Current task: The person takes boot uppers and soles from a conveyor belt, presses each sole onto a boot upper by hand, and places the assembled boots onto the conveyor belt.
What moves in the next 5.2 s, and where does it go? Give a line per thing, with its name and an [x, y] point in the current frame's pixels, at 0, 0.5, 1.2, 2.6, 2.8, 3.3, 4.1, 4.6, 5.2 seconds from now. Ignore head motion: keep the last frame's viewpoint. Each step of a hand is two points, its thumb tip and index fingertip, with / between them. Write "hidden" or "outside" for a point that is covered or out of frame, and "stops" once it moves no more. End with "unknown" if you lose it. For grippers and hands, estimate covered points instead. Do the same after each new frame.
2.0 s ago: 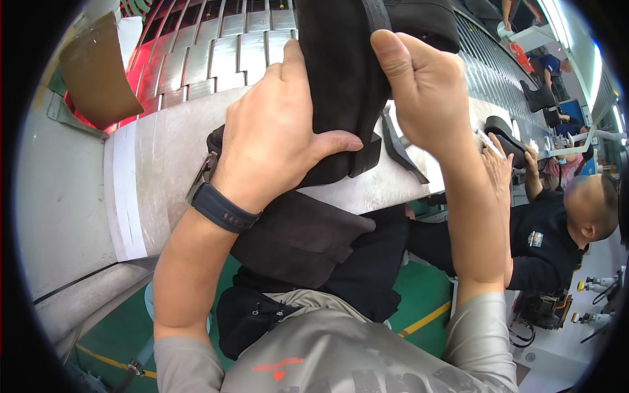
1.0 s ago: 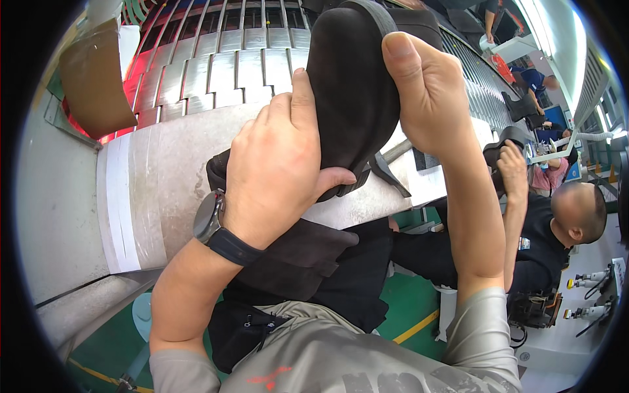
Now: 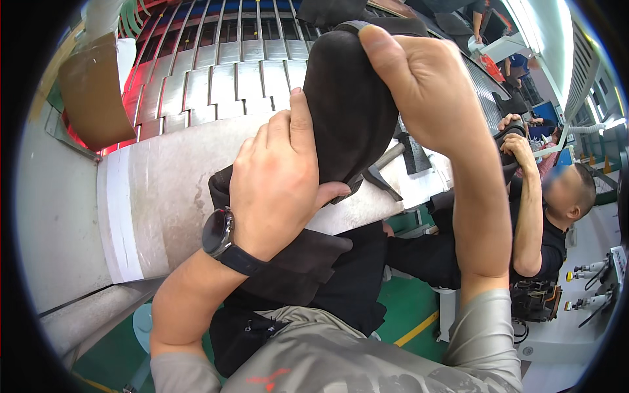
black suede zip boot with sole: [336, 152] [344, 162] [325, 242] [343, 181] [312, 176] [339, 181] [319, 172] [322, 174] [371, 172]
left hand: [333, 186]/[298, 89] [336, 189]/[304, 89] [262, 184]/[273, 196] [373, 148]/[358, 94] [364, 146]/[340, 89] [375, 140]/[352, 84] [347, 124]/[315, 67] [330, 134]/[295, 61] [351, 199]/[346, 88]
right hand: [365, 25]/[390, 74] [396, 0]/[336, 19] [385, 324]/[414, 221] [450, 98]/[423, 79] [402, 105]/[357, 87] [383, 142]/[360, 126] [417, 51]/[383, 37] [426, 60]/[388, 40] [466, 102]/[432, 81]

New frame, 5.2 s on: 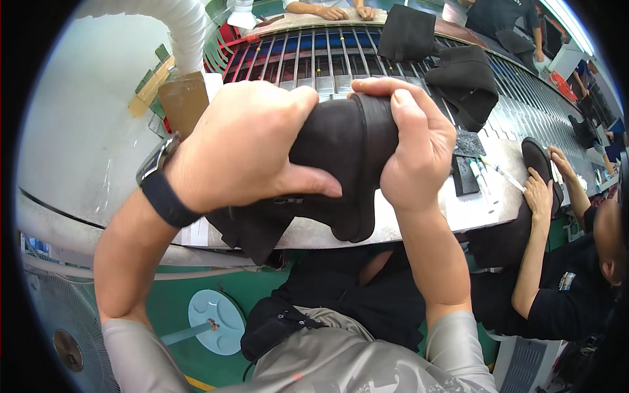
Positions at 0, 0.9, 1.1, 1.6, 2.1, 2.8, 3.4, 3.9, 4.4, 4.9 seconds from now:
black suede zip boot with sole: [319, 162] [335, 276] [328, 281] [325, 260] [298, 201] [307, 203] [313, 205] [307, 192] [294, 184] [287, 192]
left hand: [318, 186]/[303, 108] [313, 321]/[318, 266] [312, 310]/[311, 273] [301, 291]/[312, 251] [334, 289]/[314, 216] [353, 265]/[327, 218] [354, 268]/[353, 237] [353, 262]/[334, 196] [362, 246]/[346, 168] [353, 211]/[344, 170]
right hand: [405, 93]/[368, 85] [407, 337]/[378, 300] [402, 339]/[375, 304] [371, 339]/[364, 306] [359, 261]/[364, 221] [375, 220]/[363, 207] [383, 213]/[391, 211] [376, 194]/[379, 219] [378, 193]/[373, 212] [373, 198]/[377, 219]

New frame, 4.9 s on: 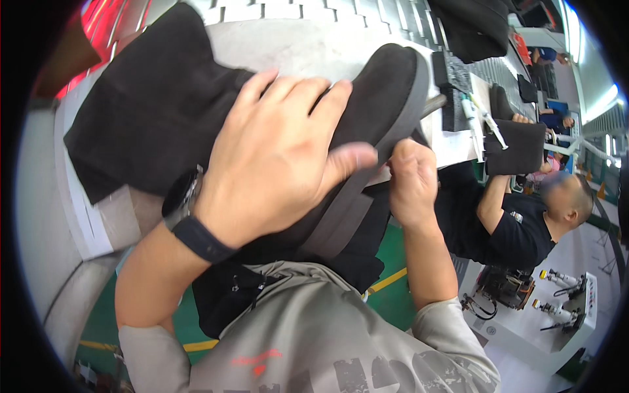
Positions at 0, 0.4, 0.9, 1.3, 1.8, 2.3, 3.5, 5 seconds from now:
black suede zip boot with sole: [221, 118] [210, 127] [215, 129] [238, 117] [248, 114] [270, 140] [283, 133] [278, 122]
left hand: [360, 158]/[340, 80] [345, 128]/[337, 83] [346, 135]/[338, 86] [382, 177]/[353, 70] [366, 173]/[351, 74] [174, 133]/[153, 65] [276, 37]/[280, 18] [327, 160]/[375, 143]
right hand: [397, 142]/[373, 159] [353, 190]/[353, 160] [352, 186]/[353, 151] [472, 93]/[439, 76] [406, 19]/[367, 26] [388, 102]/[372, 132] [380, 87]/[358, 65] [353, 240]/[404, 156]

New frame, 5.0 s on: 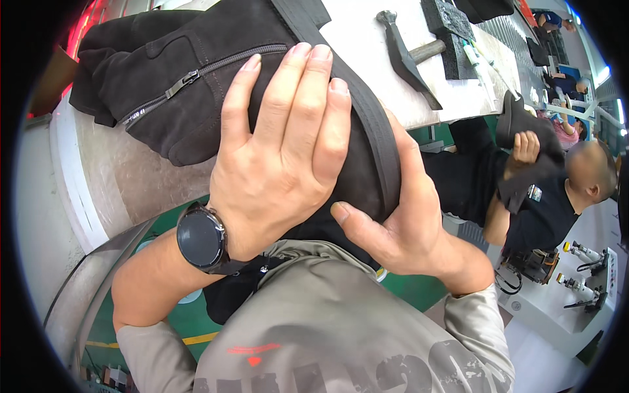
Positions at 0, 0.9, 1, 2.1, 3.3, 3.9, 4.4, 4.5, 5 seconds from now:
black suede zip boot with sole: [231, 79] [229, 101] [229, 99] [286, 66] [333, 196] [332, 183] [488, 74] outside outside
left hand: [298, 113]/[338, 78] [317, 125]/[349, 62] [315, 122]/[350, 63] [90, 105]/[171, 11] [320, 153]/outside [294, 127]/[269, 41] [182, 111]/[187, 89] [185, 138]/[176, 123] [208, 147]/[195, 149]
right hand: [341, 202]/[384, 94] [426, 88]/[352, 68] [426, 87]/[352, 68] [391, 229]/[420, 99] [312, 220]/[285, 199] [302, 230]/[277, 214] unknown

